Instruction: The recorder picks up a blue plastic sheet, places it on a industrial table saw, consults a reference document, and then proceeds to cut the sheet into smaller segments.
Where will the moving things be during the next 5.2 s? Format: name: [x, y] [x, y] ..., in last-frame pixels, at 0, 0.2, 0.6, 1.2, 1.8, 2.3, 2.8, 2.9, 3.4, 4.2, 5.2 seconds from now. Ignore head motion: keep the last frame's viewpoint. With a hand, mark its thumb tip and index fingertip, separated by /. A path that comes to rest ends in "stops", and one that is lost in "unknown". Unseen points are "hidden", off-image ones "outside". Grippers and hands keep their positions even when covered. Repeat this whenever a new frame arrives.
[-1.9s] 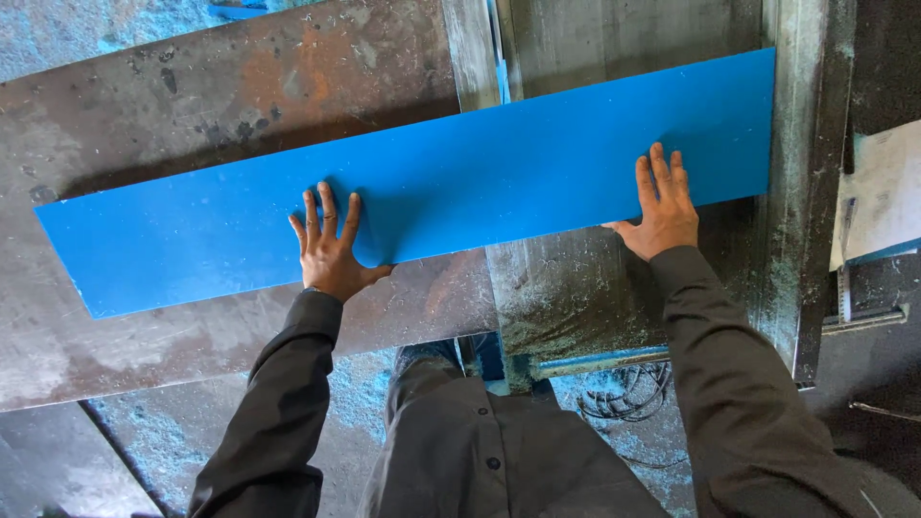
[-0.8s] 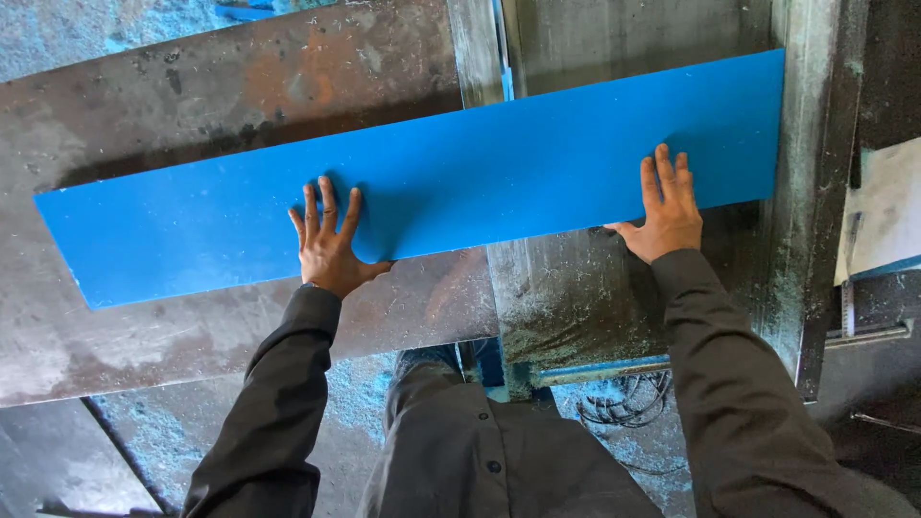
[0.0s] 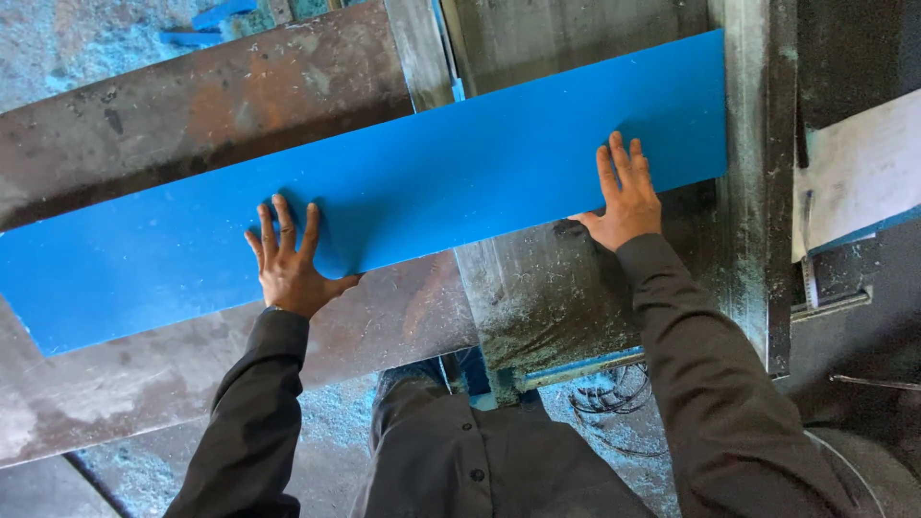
blue plastic sheet: [381, 194] [384, 192] [394, 181] [393, 181] [390, 178] [391, 176] [390, 175] [395, 173] [392, 173] [391, 148] [399, 141]
left hand: [358, 281]/[316, 207] [358, 279]/[315, 204] [362, 271]/[317, 200] [359, 269]/[318, 198] [358, 269]/[315, 197] [361, 266]/[316, 195] [352, 265]/[306, 193] [353, 262]/[304, 193] [355, 265]/[307, 193] [357, 235]/[312, 162] [363, 234]/[316, 159]
right hand: [572, 217]/[602, 148] [573, 214]/[603, 146] [577, 211]/[607, 139] [577, 211]/[610, 141] [577, 210]/[609, 140] [575, 207]/[609, 137] [570, 199]/[596, 130] [572, 201]/[597, 129] [572, 194]/[599, 123] [575, 175]/[605, 104] [577, 171]/[609, 98]

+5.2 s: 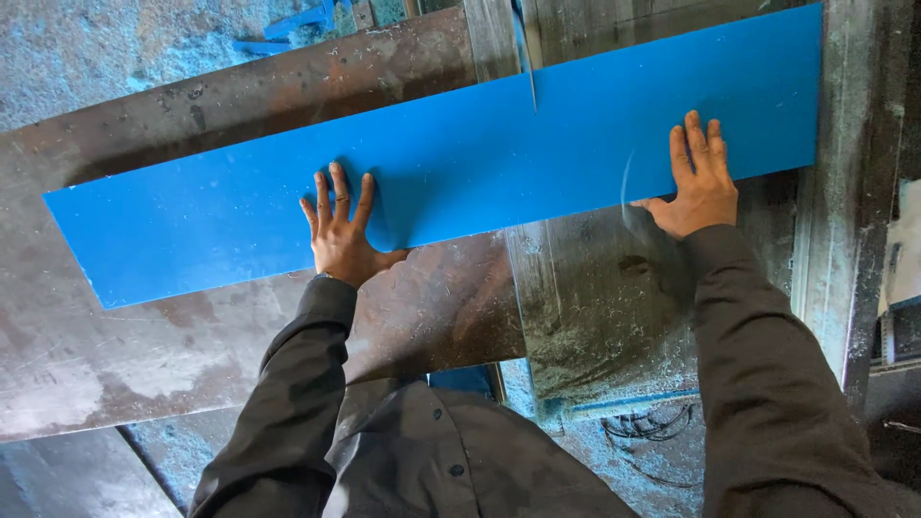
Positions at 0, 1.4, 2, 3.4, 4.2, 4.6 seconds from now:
blue plastic sheet: [453, 161] [457, 147] [457, 141] [299, 159] [312, 188] [303, 235]
left hand: [409, 252]/[370, 177] [406, 240]/[369, 161] [405, 236]/[366, 158] [391, 217]/[357, 143] [423, 228]/[385, 164] [340, 199]/[310, 168]
right hand: [635, 201]/[678, 128] [638, 189]/[679, 115] [637, 181]/[680, 105] [663, 80]/outside [641, 348]/[694, 333] [602, 397]/[663, 382]

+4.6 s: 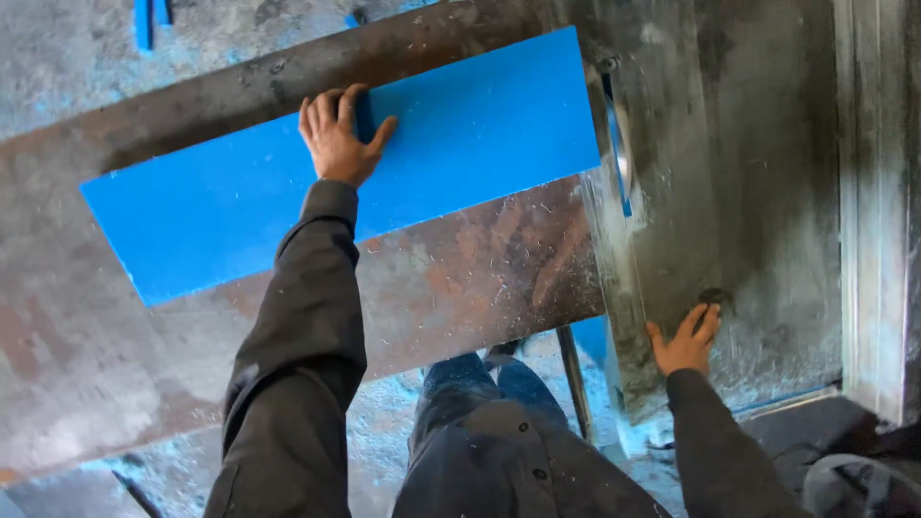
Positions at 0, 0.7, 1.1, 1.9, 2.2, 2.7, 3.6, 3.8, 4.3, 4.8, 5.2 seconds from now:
blue plastic sheet: [353, 165] [348, 309] [376, 317] [398, 268] [409, 275] [462, 287] [598, 216] [593, 225] [592, 226] [603, 218] [633, 216]
left hand: [393, 124]/[361, 89] [391, 276]/[368, 245] [426, 286]/[405, 255] [307, 255]/[249, 248] [247, 292]/[170, 291] [293, 304]/[231, 312] [440, 266]/[371, 265] [442, 270]/[376, 269] [440, 273]/[375, 276] [447, 272]/[381, 275] [523, 293]/[503, 244]
right hand: [647, 327]/[705, 306] [503, 381]/[502, 381] [484, 362]/[475, 361] [594, 308]/[584, 302] [615, 315]/[603, 312] [664, 311]/[651, 311] [767, 220]/[758, 224] [769, 225]/[760, 228] [773, 225]/[763, 227] [766, 218]/[767, 222] [709, 254]/[740, 206]

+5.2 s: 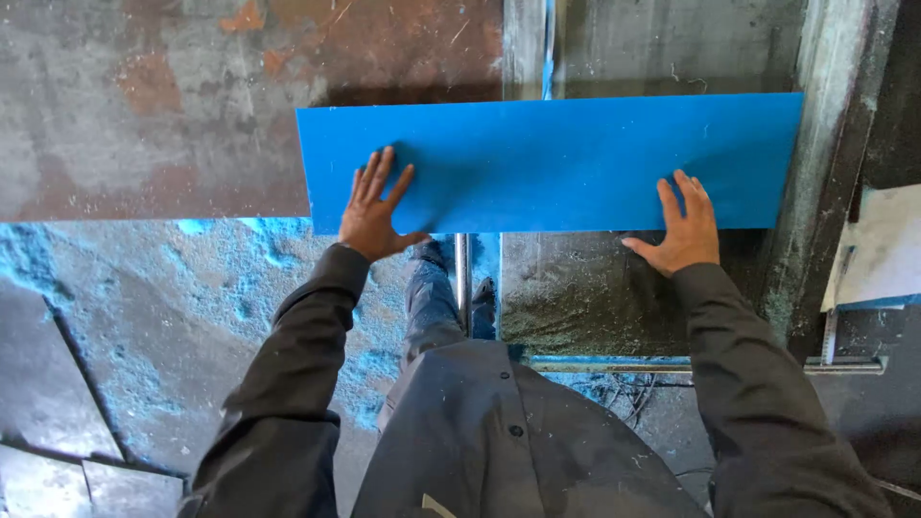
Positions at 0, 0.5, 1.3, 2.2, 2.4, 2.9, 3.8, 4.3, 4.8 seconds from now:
blue plastic sheet: [547, 165] [540, 162] [544, 158] [542, 155] [543, 155] [544, 152] [545, 142] [543, 143] [532, 133]
left hand: [421, 228]/[400, 161] [424, 238]/[415, 161] [424, 238]/[416, 160] [425, 237]/[415, 157] [424, 236]/[414, 156] [421, 232]/[412, 153] [420, 225]/[410, 146] [416, 226]/[409, 144] [410, 215]/[399, 134]
right hand: [631, 235]/[666, 181] [621, 233]/[651, 172] [624, 229]/[654, 167] [624, 227]/[654, 164] [624, 227]/[655, 163] [626, 224]/[656, 160] [627, 217]/[658, 152] [626, 211]/[657, 146] [620, 204]/[649, 137]

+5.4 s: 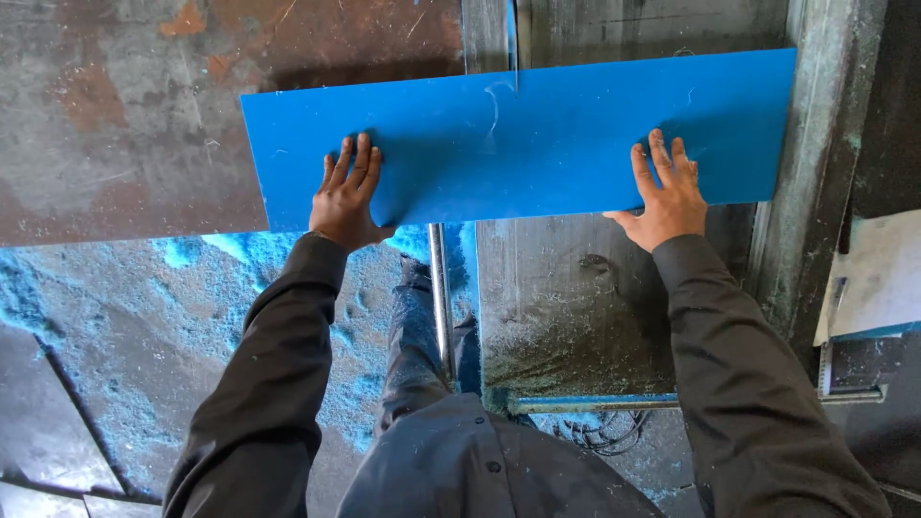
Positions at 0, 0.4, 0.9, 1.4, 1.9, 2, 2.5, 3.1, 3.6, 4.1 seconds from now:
blue plastic sheet: [518, 144] [517, 133] [522, 117] [524, 89] [527, 67] [528, 62] [527, 43] [379, 61] [359, 59] [376, 40]
left hand: [393, 228]/[377, 150] [392, 221]/[374, 140] [393, 205]/[378, 122] [392, 184]/[375, 96] [395, 163]/[377, 71] [396, 160]/[379, 67] [396, 136]/[381, 42] [383, 150]/[365, 49] [371, 149]/[348, 50] outside
right hand: [606, 215]/[634, 149] [606, 206]/[636, 137] [610, 191]/[640, 122] [613, 168]/[644, 95] [617, 147]/[648, 71] [618, 143]/[650, 66] [622, 119]/[656, 43] [648, 67]/outside outside [640, 320]/[670, 303]

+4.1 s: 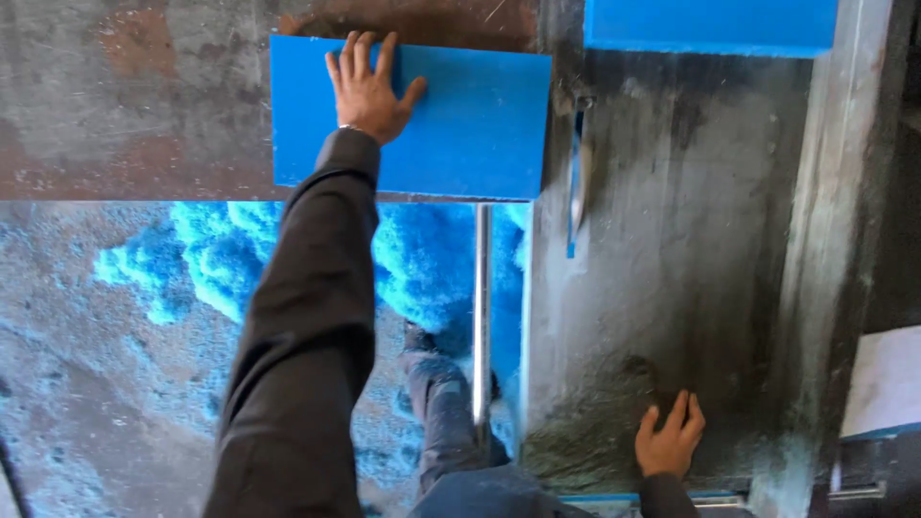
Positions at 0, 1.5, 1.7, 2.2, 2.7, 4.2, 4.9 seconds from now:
blue plastic sheet: [410, 119] [491, 390] [565, 411] [631, 357] [662, 342] [695, 297] [698, 298]
left hand: [421, 83]/[391, 36] [375, 363]/[373, 363] [456, 391]/[444, 389] [549, 360]/[514, 346] [560, 391]/[535, 364] [584, 361]/[571, 324] [584, 363]/[570, 324]
right hand: [654, 406]/[684, 391] [551, 460]/[548, 435] [626, 464]/[616, 442] [690, 397]/[666, 392] [665, 393]/[667, 394] [672, 358]/[711, 307] [672, 354]/[705, 300]

